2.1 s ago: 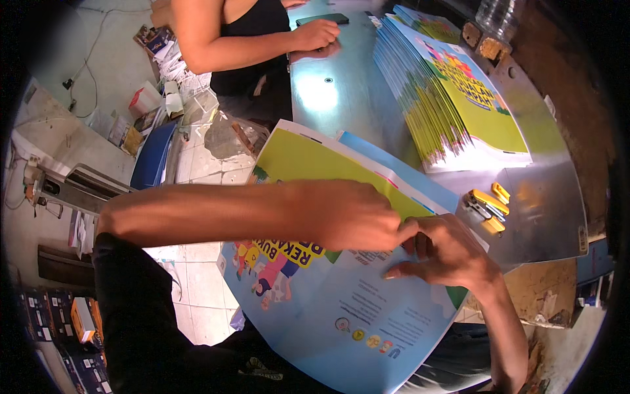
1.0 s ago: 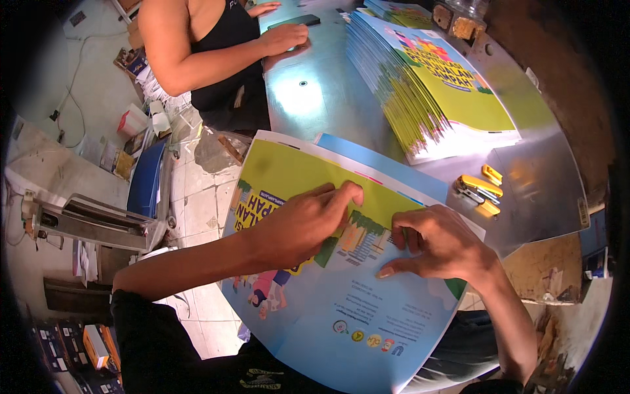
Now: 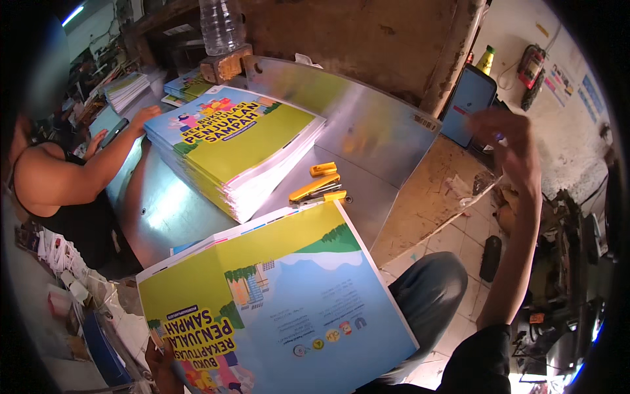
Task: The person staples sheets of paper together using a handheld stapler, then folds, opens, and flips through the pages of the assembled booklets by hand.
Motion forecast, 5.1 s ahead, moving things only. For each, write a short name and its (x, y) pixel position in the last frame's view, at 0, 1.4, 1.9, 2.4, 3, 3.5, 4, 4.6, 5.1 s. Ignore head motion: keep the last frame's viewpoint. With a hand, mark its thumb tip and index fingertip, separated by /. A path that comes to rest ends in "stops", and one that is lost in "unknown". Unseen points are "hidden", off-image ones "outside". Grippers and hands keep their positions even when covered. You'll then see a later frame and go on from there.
green and blue booklet with yellow title: (251, 315) (256, 314) (252, 311) (254, 309) (253, 309) (253, 316) (250, 322) (242, 324) (238, 329)
yellow handheld stapler: (318, 190) (318, 190) (318, 190) (318, 190) (318, 190) (318, 190) (327, 162) (329, 358) (326, 352)
left hand: (169, 344)/(163, 328) (239, 359)/(239, 323) (261, 355)/(256, 321) (263, 353)/(256, 321) (260, 353)/(254, 321) (270, 359)/(258, 323) (298, 377)/(263, 318) (295, 377)/(259, 320) (296, 373)/(258, 317)
right hand: (476, 127)/(471, 117) (477, 93)/(461, 93) (363, 201)/(360, 193) (455, 154)/(489, 126) (451, 150)/(489, 116) (331, 211)/(315, 186) (336, 174)/(323, 144) (338, 365)/(310, 351) (336, 360)/(311, 343)

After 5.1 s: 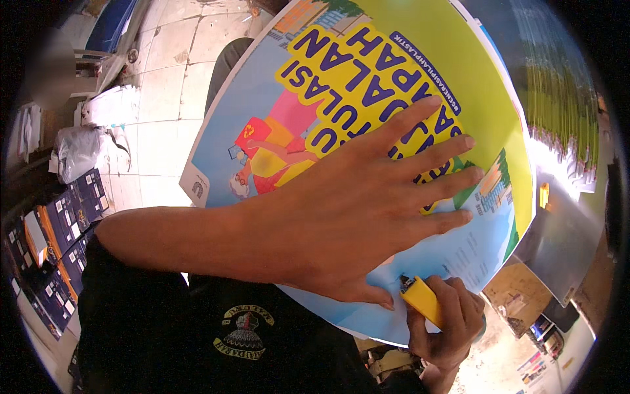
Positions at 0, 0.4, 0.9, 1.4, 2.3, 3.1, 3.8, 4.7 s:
green and blue booklet with yellow title: (404, 167) (404, 168) (405, 170) (418, 161) (459, 201) (438, 186) (391, 182) hidden
yellow handheld stapler: (423, 299) (420, 299) (427, 298) (414, 301) (496, 210) (547, 218) (537, 235) (537, 235)
left hand: (401, 301)/(464, 216) (404, 299)/(465, 217) (396, 248)/(455, 194) (370, 279)/(453, 257) (346, 249)/(408, 230) (453, 169)/(522, 87) (268, 28)/(239, 9) unknown
right hand: (409, 307)/(427, 278) (405, 303)/(425, 280) (405, 303)/(420, 279) (419, 291)/(425, 276) (488, 217)/(480, 205) (532, 207)/(548, 201) (497, 207)/(532, 176) unknown

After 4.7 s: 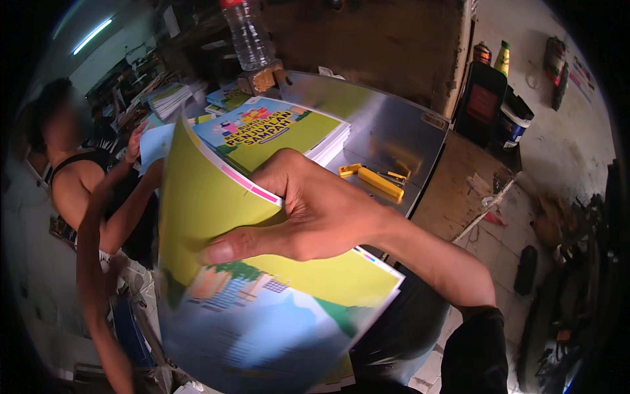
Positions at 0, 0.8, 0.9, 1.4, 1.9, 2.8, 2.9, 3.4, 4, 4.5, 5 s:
green and blue booklet with yellow title: (231, 276) (111, 57) (178, 83) (279, 145) (277, 145) (275, 137) stops
left hand: (135, 232)/(115, 168) (103, 188)/(81, 143) (166, 146)/(154, 118) (229, 170)/(247, 152) (263, 185)/(251, 129) (350, 245)/(343, 243) (349, 245)/(342, 242) (348, 245)/(342, 243) (347, 244)/(342, 241) (293, 184)/(279, 156) (282, 178)/(279, 157)
right hand: (219, 257)/(210, 247) (482, 137)/(511, 96) (468, 151)/(501, 103) (462, 156)/(497, 107) (471, 150)/(512, 109) (475, 120)/(520, 87) (486, 120)/(523, 92) (502, 145)/(503, 103) (504, 139)/(515, 102) (504, 139)/(516, 102) (505, 136)/(521, 104)

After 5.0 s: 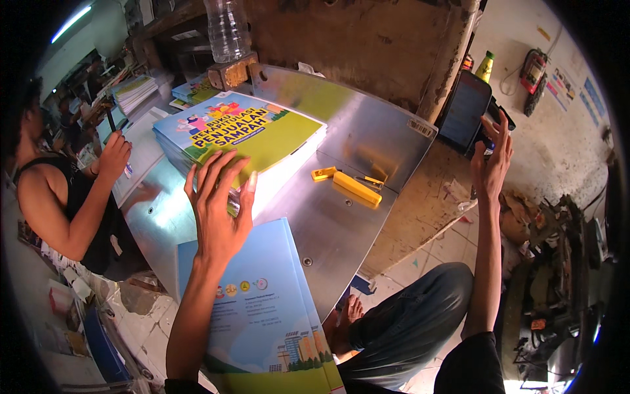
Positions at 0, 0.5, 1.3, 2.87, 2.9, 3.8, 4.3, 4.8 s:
blue-covered ledger booklet with white grid pages: (256, 310) (253, 315) (235, 327) (263, 332) (265, 330) (260, 324) (259, 323) (253, 324)
left hand: (247, 184)/(244, 160) (216, 274)/(183, 236) (173, 354)/(180, 353) (160, 361)/(157, 349) (162, 360)/(158, 348) (208, 328)/(178, 312) (208, 331)/(176, 315) (185, 335)/(147, 316)
right hand: (482, 141)/(502, 112) (476, 136)/(488, 109) (282, 310)/(254, 297) (384, 303)/(373, 270) (382, 306)/(371, 271) (333, 339)/(316, 252) (335, 338)/(315, 253) (338, 336)/(310, 258)

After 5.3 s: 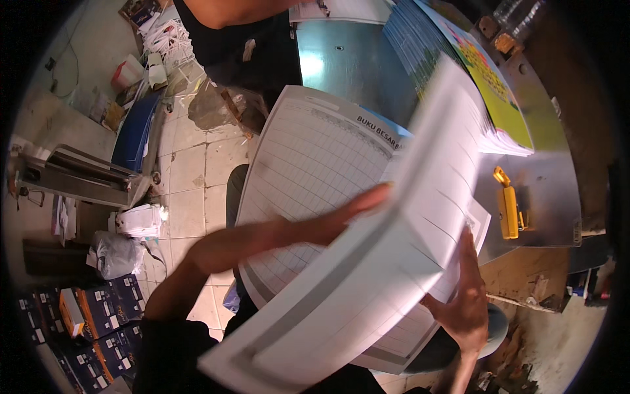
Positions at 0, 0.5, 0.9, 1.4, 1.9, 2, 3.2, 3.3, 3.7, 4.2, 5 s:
yellow handheld stapler: (509, 212) (509, 212) (509, 212) (530, 211) (441, 212) (435, 208) (418, 201) (422, 200) (423, 194) stops
blue-covered ledger booklet with white grid pages: (359, 236) (368, 232) (375, 239) (387, 240) (366, 225) (363, 221) (361, 213) stops
left hand: (224, 195)/(366, 208) (375, 306)/(406, 260) (372, 275)/(399, 222) (383, 252)/(410, 200) (401, 241)/(409, 171) (405, 243)/(411, 171) (408, 239)/(406, 176) (408, 246)/(410, 175) stops
right hand: (415, 293)/(466, 226) (456, 312)/(480, 284) (520, 222)/(525, 206) (525, 213)/(527, 202) (431, 230)/(437, 202) (431, 230)/(434, 199) (433, 228)/(428, 199) (433, 227)/(431, 198) (424, 222)/(430, 198) (425, 221)/(428, 214) (424, 210)/(424, 219)

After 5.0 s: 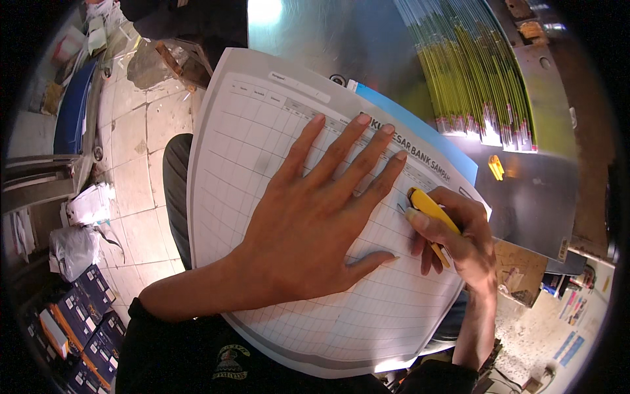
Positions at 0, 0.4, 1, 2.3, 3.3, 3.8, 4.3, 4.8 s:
yellow handheld stapler: (431, 215) (445, 206) (429, 229) (421, 230) (412, 242) (410, 240) (445, 253) (377, 325)
left hand: (385, 256)/(400, 161) (381, 253)/(398, 159) (390, 257)/(400, 161) (394, 253)/(393, 162) (387, 277)/(396, 157) (388, 278)/(399, 156) (392, 271)/(396, 151) (395, 257)/(394, 148)
right hand: (414, 215)/(409, 220) (430, 202)/(425, 205) (417, 235)/(423, 209) (405, 236)/(414, 212) (396, 252)/(409, 216) (398, 253)/(406, 221) (448, 253)/(440, 225) (365, 333)/(372, 305)

